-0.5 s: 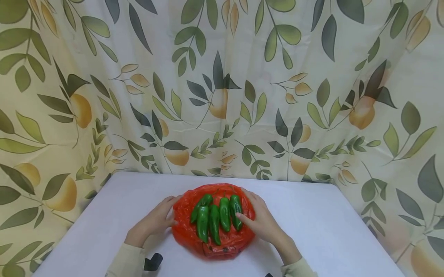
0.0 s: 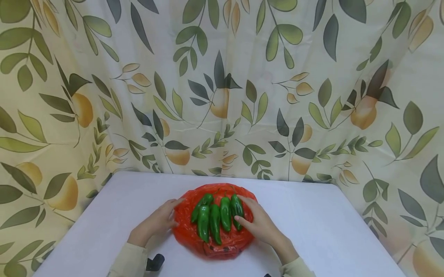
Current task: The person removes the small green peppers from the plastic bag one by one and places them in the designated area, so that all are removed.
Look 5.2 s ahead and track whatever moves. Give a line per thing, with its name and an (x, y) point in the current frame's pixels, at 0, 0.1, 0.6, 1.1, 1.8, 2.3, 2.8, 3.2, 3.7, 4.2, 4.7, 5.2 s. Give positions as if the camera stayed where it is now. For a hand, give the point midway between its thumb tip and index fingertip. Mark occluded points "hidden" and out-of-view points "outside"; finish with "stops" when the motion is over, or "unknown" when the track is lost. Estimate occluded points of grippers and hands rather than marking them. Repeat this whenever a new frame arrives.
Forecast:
small green pepper: (237, 212) (237, 212) (237, 212) (237, 212) (237, 212) (237, 213) (237, 212) (237, 211) (239, 206) (243, 199) (248, 198) (259, 199)
right hand: (244, 206) (243, 206) (244, 209) (244, 212) (243, 213) (242, 214) (240, 215) (241, 214) (243, 209) (247, 203) (252, 202) (264, 201)

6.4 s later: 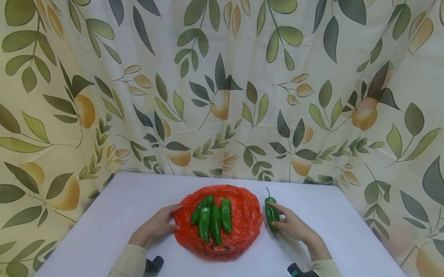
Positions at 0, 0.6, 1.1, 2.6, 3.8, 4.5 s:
right hand: (277, 213) (275, 214) (276, 215) (262, 204) (235, 213) (232, 218)

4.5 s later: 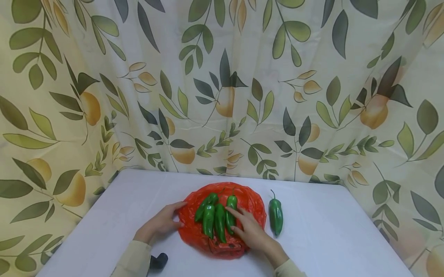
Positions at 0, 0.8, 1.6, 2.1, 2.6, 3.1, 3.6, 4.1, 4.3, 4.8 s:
small green pepper: (231, 214) (231, 216) (234, 215) (240, 210) (246, 207) (253, 205) (265, 203) (278, 204) (283, 205) (291, 210)
right hand: (236, 217) (235, 220) (237, 218) (242, 215) (249, 212) (256, 210) (267, 208) (280, 208) (284, 208) (291, 210)

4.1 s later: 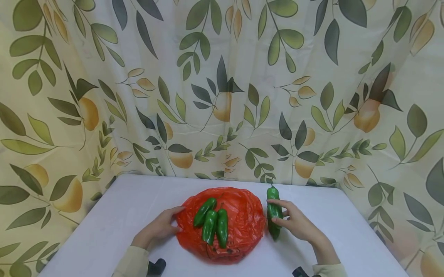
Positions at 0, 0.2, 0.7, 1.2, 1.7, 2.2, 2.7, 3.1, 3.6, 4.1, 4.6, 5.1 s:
small green pepper: (275, 206) (280, 207) (288, 212) (291, 220) (291, 223) stops
right hand: (277, 211) (282, 211) (289, 213) (291, 221) (291, 223) (293, 222) (296, 217) (298, 207) (280, 205) (263, 208) (242, 215) (229, 230)

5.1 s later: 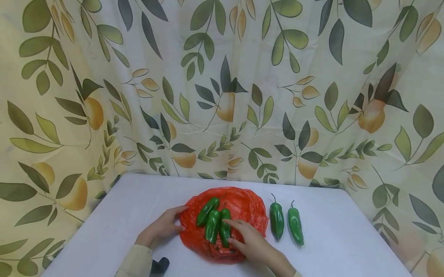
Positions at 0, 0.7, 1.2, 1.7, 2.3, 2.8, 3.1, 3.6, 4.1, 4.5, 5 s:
small green pepper: (225, 227) (226, 227) (227, 226) (232, 221) (239, 208) (248, 200) (250, 201) (253, 201) (253, 199) (259, 197) (275, 195)
right hand: (232, 230) (229, 237) (230, 236) (236, 228) (246, 215) (254, 203) (255, 204) (257, 203) (262, 195) (264, 193) (279, 190)

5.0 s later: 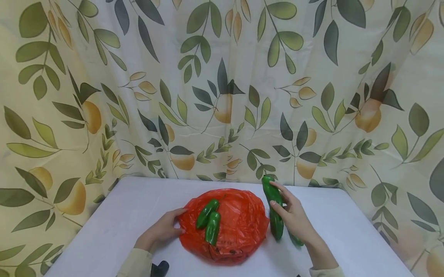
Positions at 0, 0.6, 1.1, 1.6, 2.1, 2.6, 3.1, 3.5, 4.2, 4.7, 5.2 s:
small green pepper: (273, 195) (301, 199) (309, 205) (311, 213) (312, 226) stops
right hand: (277, 190) (302, 194) (312, 199) (314, 205) (314, 217) (314, 218) (316, 209) (310, 202) (287, 202) (258, 210) (238, 219)

